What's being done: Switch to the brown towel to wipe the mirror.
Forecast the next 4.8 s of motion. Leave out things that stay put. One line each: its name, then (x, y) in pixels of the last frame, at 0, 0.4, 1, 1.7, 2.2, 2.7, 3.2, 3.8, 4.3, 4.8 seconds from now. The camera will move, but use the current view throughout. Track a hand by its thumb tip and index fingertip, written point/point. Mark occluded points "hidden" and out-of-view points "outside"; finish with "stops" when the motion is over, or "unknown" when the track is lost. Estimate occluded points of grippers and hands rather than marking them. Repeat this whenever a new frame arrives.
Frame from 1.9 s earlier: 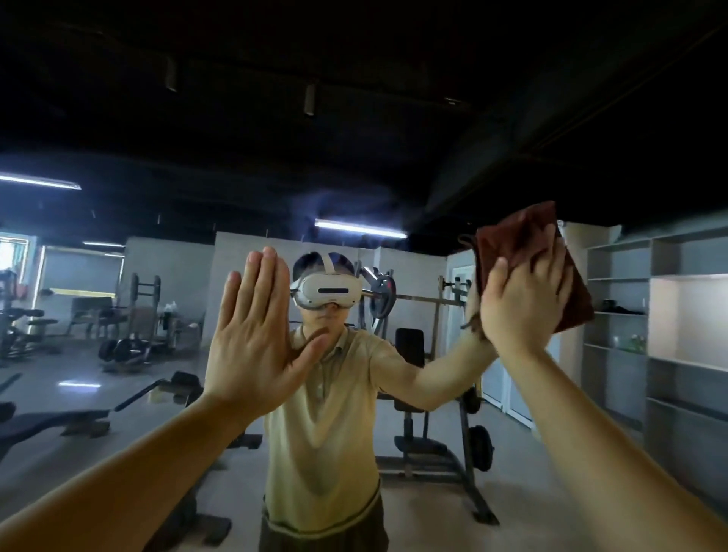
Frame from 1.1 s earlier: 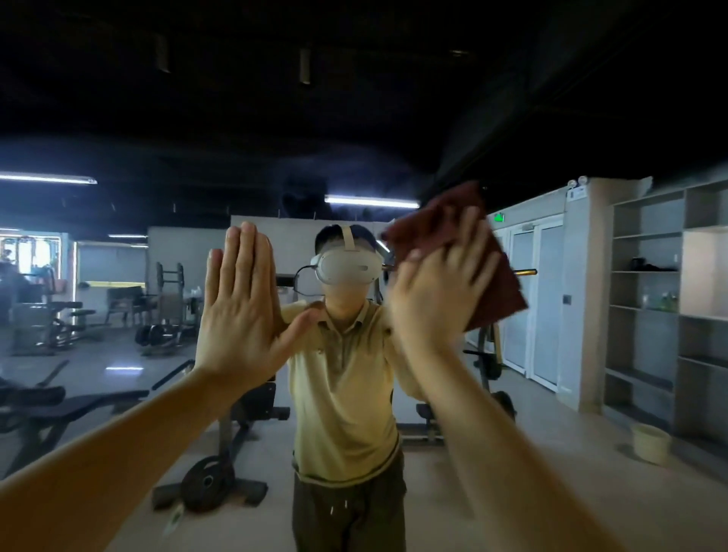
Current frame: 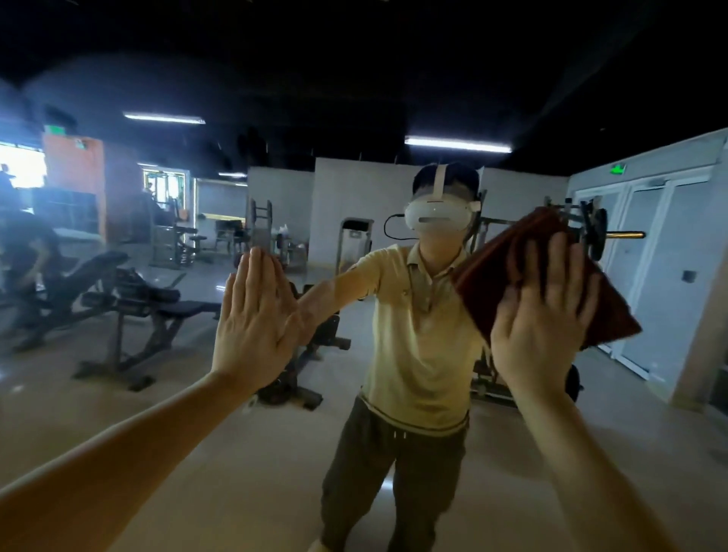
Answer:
reddish-brown towel: (544, 287) (373, 309) (386, 380) (317, 366) (378, 147) (439, 85) (439, 72) (391, 62) (255, 107) (192, 133)
left hand: (299, 308)/(265, 257) (293, 313)/(266, 262) (296, 332)/(272, 280) (273, 353)/(253, 306) (237, 312)/(236, 260) (220, 155)/(187, 90) (222, 165)/(190, 98) (191, 151)/(153, 77) (153, 122)/(125, 70) (124, 113)/(115, 67)
right hand: (513, 284)/(534, 246) (331, 313)/(361, 274) (354, 358)/(416, 355) (289, 375)/(307, 335) (346, 149)/(375, 97) (406, 78)/(450, 28) (409, 57)/(454, 11) (355, 53)/(415, 18) (232, 130)/(245, 71) (166, 159)/(163, 105)

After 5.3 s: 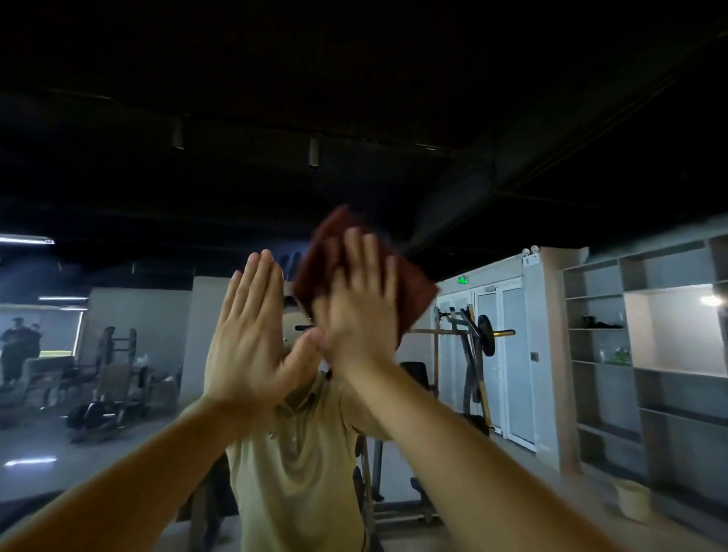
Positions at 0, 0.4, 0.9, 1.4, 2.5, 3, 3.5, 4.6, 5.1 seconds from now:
reddish-brown towel: (361, 280) (496, 283) (505, 289) (407, 363) (404, 410) (526, 488) outside (234, 537) (324, 309)
left hand: (317, 321)/(273, 262) (324, 327)/(274, 263) (320, 328)/(275, 266) (279, 354)/(237, 300) (281, 464)/(251, 399) (292, 546)/(255, 474) outside/(245, 527) (158, 427)/(152, 360) (174, 381)/(138, 314)
right hand: (317, 290)/(337, 243) (464, 265)/(491, 257) (473, 289)/(494, 262) (381, 391)/(380, 338) (356, 417)/(385, 367) (491, 467)/(547, 456) outside outside/(190, 502) (281, 304)/(320, 260)

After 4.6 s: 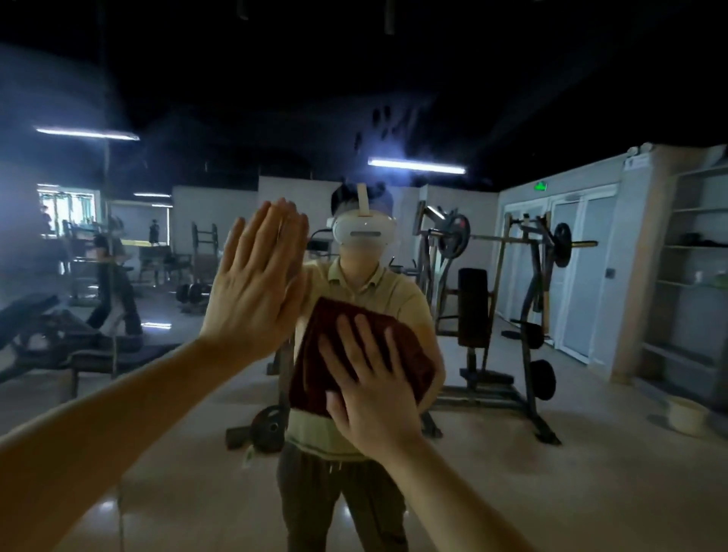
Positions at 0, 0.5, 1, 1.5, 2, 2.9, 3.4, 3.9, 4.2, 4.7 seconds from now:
reddish-brown towel: (359, 360) (445, 171) (470, 105) (476, 139) (402, 147) (471, 118) (482, 134) (405, 129) (494, 137) (444, 146)
left hand: (301, 268)/(292, 210) (305, 235)/(273, 169) (313, 257)/(277, 178) (271, 201)/(267, 134) (266, 183)/(229, 112) (269, 190)/(228, 114) (267, 191)/(227, 114) (267, 195)/(230, 116) (264, 194)/(229, 118) (259, 193)/(229, 118)
right hand: (325, 383)/(325, 330) (401, 165)/(445, 116) (434, 97)/(481, 62) (436, 149)/(461, 98) (371, 168)/(385, 113) (436, 99)/(480, 80) (456, 118)/(492, 94) (365, 128)/(387, 87) (461, 142)/(475, 98) (408, 158)/(434, 106)

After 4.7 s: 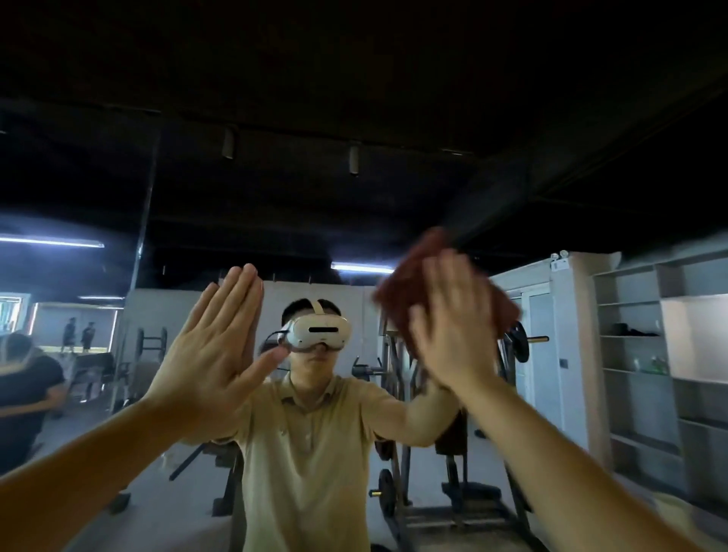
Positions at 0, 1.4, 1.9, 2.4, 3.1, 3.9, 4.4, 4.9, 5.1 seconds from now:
reddish-brown towel: (444, 296) (365, 377) (309, 429) (301, 386) (268, 456) (451, 520) outside outside outside
left hand: (282, 345)/(257, 278) (225, 373)/(185, 300) (229, 371)/(187, 301) (224, 371)/(186, 300) (214, 361)/(188, 297) outside/(228, 510) outside/(215, 517) outside outside/(24, 490)
right hand: (414, 305)/(431, 264) (340, 394)/(351, 338) (269, 441)/(295, 386) (248, 396)/(263, 339) (236, 474)/(233, 414) (422, 524)/(424, 469) outside outside/(277, 530) outside

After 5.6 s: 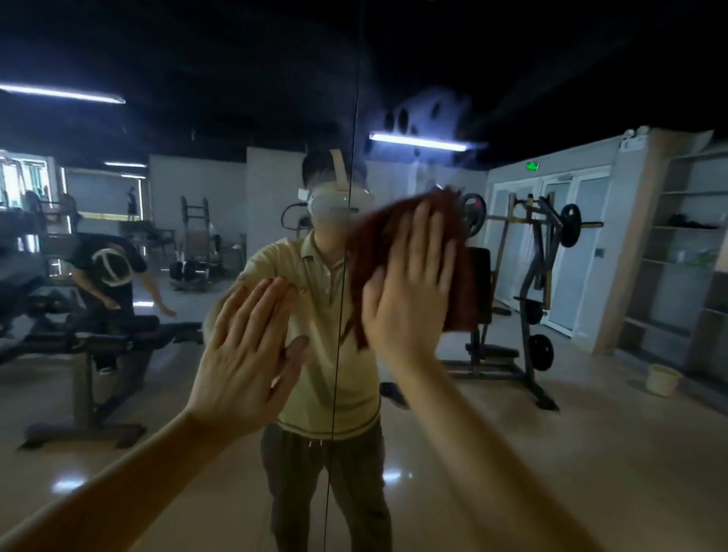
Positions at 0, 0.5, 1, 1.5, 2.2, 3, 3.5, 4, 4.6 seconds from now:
reddish-brown towel: (409, 266) (473, 50) (414, 13) (459, 118) (404, 63) (333, 29) (352, 27) (286, 248) (306, 158)
left hand: (301, 340)/(287, 282) (293, 135)/(257, 54) (292, 140)/(261, 65) (304, 151)/(263, 68) (305, 153)/(268, 65) (243, 179)/(199, 92) (210, 193)/(160, 113) (186, 193)/(157, 111) (199, 202)/(155, 128)
right hand: (382, 260)/(413, 217) (450, 34)/outside outside (424, 109)/(458, 48) (360, 56)/outside (282, 19)/outside (308, 25)/outside (243, 264)/(263, 212) (271, 161)/(306, 98)

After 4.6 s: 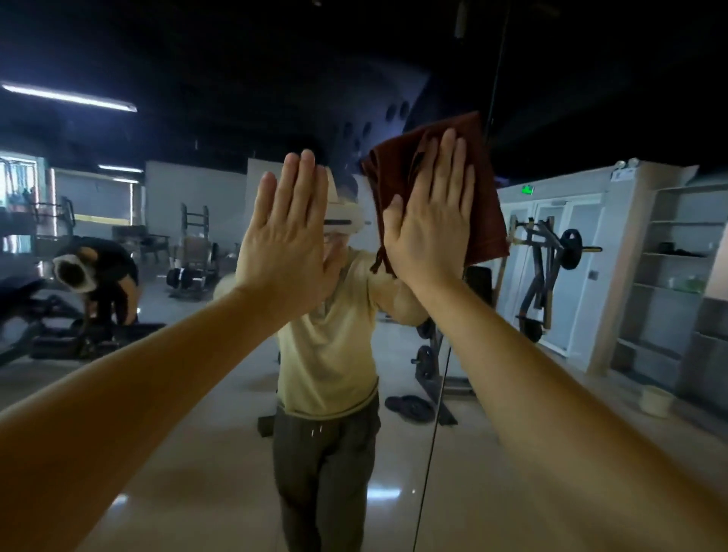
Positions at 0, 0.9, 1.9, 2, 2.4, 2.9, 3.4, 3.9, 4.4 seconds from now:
reddish-brown towel: (435, 196) (373, 389) (351, 322) (408, 232) (256, 238) (311, 100) (357, 127) (352, 160) (315, 112)
left hand: (342, 232)/(314, 166) (307, 358)/(292, 304) (222, 344)/(229, 277) (223, 324)/(229, 254) (206, 134)/(190, 66) (218, 128)/(186, 53) (235, 154)/(189, 61) (239, 157)/(189, 63) (231, 150)/(188, 63)
right hand: (402, 197)/(442, 146) (337, 402)/(358, 356) (326, 329)/(320, 278) (383, 227)/(399, 179) (228, 255)/(229, 189) (258, 80)/(308, 35) (313, 94)/(374, 66) (301, 139)/(353, 105) (263, 98)/(311, 49)

